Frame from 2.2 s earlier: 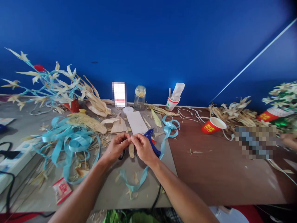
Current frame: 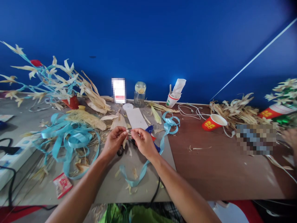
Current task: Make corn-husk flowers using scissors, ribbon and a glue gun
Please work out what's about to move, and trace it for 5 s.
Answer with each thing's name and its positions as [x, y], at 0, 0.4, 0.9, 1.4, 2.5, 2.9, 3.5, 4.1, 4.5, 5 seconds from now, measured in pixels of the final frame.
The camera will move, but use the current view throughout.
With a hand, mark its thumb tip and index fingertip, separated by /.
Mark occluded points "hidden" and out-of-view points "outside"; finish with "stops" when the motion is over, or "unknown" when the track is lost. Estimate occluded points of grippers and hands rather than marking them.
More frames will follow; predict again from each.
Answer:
black-handled scissors: [124, 144] [124, 144] [124, 144] [124, 144] [120, 140] [122, 141] [132, 125] [124, 132] [127, 131] [131, 134]
blue glue gun: [150, 132] [150, 132] [141, 139] [145, 134] stops
small pale corn-husk strip: [128, 131] [134, 134] [132, 131] [126, 127] [110, 122] [112, 123] [110, 123] [123, 126] stops
left hand: [128, 132]/[126, 131] [133, 138]/[133, 134] [131, 136]/[130, 135] [126, 132]/[124, 133] [113, 126]/[112, 127] [116, 129]/[114, 130] [114, 128]/[113, 129] [124, 131]/[123, 131] stops
right hand: [133, 132]/[131, 133] [136, 130]/[137, 135] [142, 135]/[143, 134] [143, 143]/[142, 140] [136, 140]/[133, 137] [134, 144]/[131, 139] [141, 132]/[138, 128] [133, 136]/[132, 132] [135, 140]/[132, 126] [132, 140]/[132, 132]

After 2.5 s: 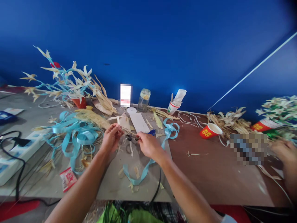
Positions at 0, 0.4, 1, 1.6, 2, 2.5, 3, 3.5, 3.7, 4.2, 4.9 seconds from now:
black-handled scissors: [129, 138] [133, 138] [141, 126] [133, 131] [134, 131] [140, 133] [135, 136] stops
small pale corn-husk strip: [118, 122] [121, 123] [119, 123] [130, 126] stops
left hand: [121, 126]/[119, 127] [124, 129]/[121, 130] [123, 127]/[121, 128] [131, 131]/[130, 131] [133, 131]/[131, 132] stops
right hand: [140, 141]/[137, 139] [138, 144]/[136, 140] [145, 134]/[142, 130] [138, 137]/[137, 134] [139, 141]/[137, 128] [137, 140]/[137, 134] [132, 145]/[131, 137] stops

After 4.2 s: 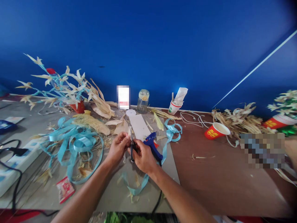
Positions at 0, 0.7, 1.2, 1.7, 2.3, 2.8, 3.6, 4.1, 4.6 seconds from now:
black-handled scissors: [132, 142] [133, 142] [131, 142] [131, 142] [137, 140] [148, 131] [152, 130] [160, 131] [146, 135]
small pale corn-husk strip: [129, 132] [128, 131] [128, 132] [128, 132] [128, 132] [139, 145] [139, 142] [137, 143] [129, 137]
left hand: [130, 136]/[129, 138] [129, 135]/[128, 139] [130, 135]/[128, 139] [130, 136]/[128, 139] [129, 136]/[128, 139] [138, 144]/[137, 148] [135, 142]/[135, 146] [135, 141]/[137, 141] [132, 138]/[130, 140]
right hand: [130, 150]/[129, 143] [132, 149]/[130, 142] [130, 152]/[129, 142] [130, 152]/[129, 142] [133, 149]/[134, 140] [141, 141]/[145, 132] [144, 138]/[147, 132] [151, 134]/[154, 130] [138, 141]/[143, 134]

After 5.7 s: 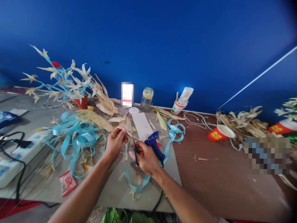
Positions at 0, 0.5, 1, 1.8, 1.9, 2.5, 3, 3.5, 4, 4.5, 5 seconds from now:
black-handled scissors: [135, 146] [134, 146] [133, 146] [134, 147] [134, 147] [134, 147] [134, 147] [133, 147] [140, 141] [140, 146] [138, 153]
small pale corn-husk strip: [123, 130] [124, 130] [124, 130] [123, 130] [123, 130] [123, 130] [122, 129] [122, 129] [122, 130] [124, 131] [128, 135]
right hand: [131, 154]/[132, 147] [131, 154]/[131, 148] [131, 154]/[131, 150] [130, 155]/[131, 151] [130, 155]/[131, 151] [130, 154]/[131, 152] [129, 154]/[130, 152] [130, 154]/[129, 151] [135, 146]/[137, 141] [136, 152]/[140, 144] [137, 148]/[136, 142]

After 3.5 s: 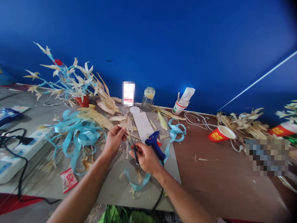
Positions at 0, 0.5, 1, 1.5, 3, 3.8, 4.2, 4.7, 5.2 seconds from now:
black-handled scissors: [134, 146] [140, 140] [141, 145] [139, 152] stops
small pale corn-husk strip: [123, 128] [123, 128] [125, 130] [129, 134] [143, 130] stops
left hand: [126, 128]/[125, 132] [127, 128]/[126, 129] [127, 128]/[126, 128] [128, 129]/[128, 129] [126, 132]/[125, 125] [122, 133]/[125, 130] [126, 132]/[128, 131] [122, 127]/[126, 117] [119, 128]/[124, 124]
right hand: [130, 152]/[130, 150] [136, 145]/[138, 140] [136, 151]/[140, 143] [138, 147]/[137, 141] [148, 128]/[147, 130] stops

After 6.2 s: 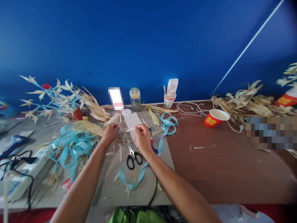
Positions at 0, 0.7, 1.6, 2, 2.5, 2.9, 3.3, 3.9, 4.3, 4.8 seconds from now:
blue glue gun: [152, 142] [152, 142] [152, 142] [152, 142] [152, 142] [152, 142] [152, 142] [152, 142] [142, 140] [144, 136]
small pale corn-husk strip: [131, 129] [130, 129] [129, 132] [130, 132] [131, 132] [131, 131] [130, 129] [119, 128] stops
white paper sheet: [134, 124] [134, 124] [134, 124] [134, 124] [134, 124] [134, 124] [134, 124] [134, 124] [134, 124] [135, 132]
thin wooden stick: [119, 139] [121, 136] [122, 137] [123, 137] [123, 136] [123, 136] [121, 134] [112, 134] stops
left hand: [119, 126]/[120, 129] [124, 136]/[126, 135] [126, 140]/[127, 137] [127, 139]/[127, 137] [127, 137]/[127, 136] [126, 137]/[127, 135] [124, 136]/[125, 135] [118, 132]/[118, 131] stops
right hand: [136, 127]/[135, 129] [135, 128]/[134, 131] [133, 128]/[136, 134] [134, 127]/[136, 134] [137, 126]/[138, 130] [138, 125]/[140, 130] [143, 121]/[142, 129] [141, 131]/[142, 127] [145, 149]/[148, 141] [149, 139]/[149, 137]

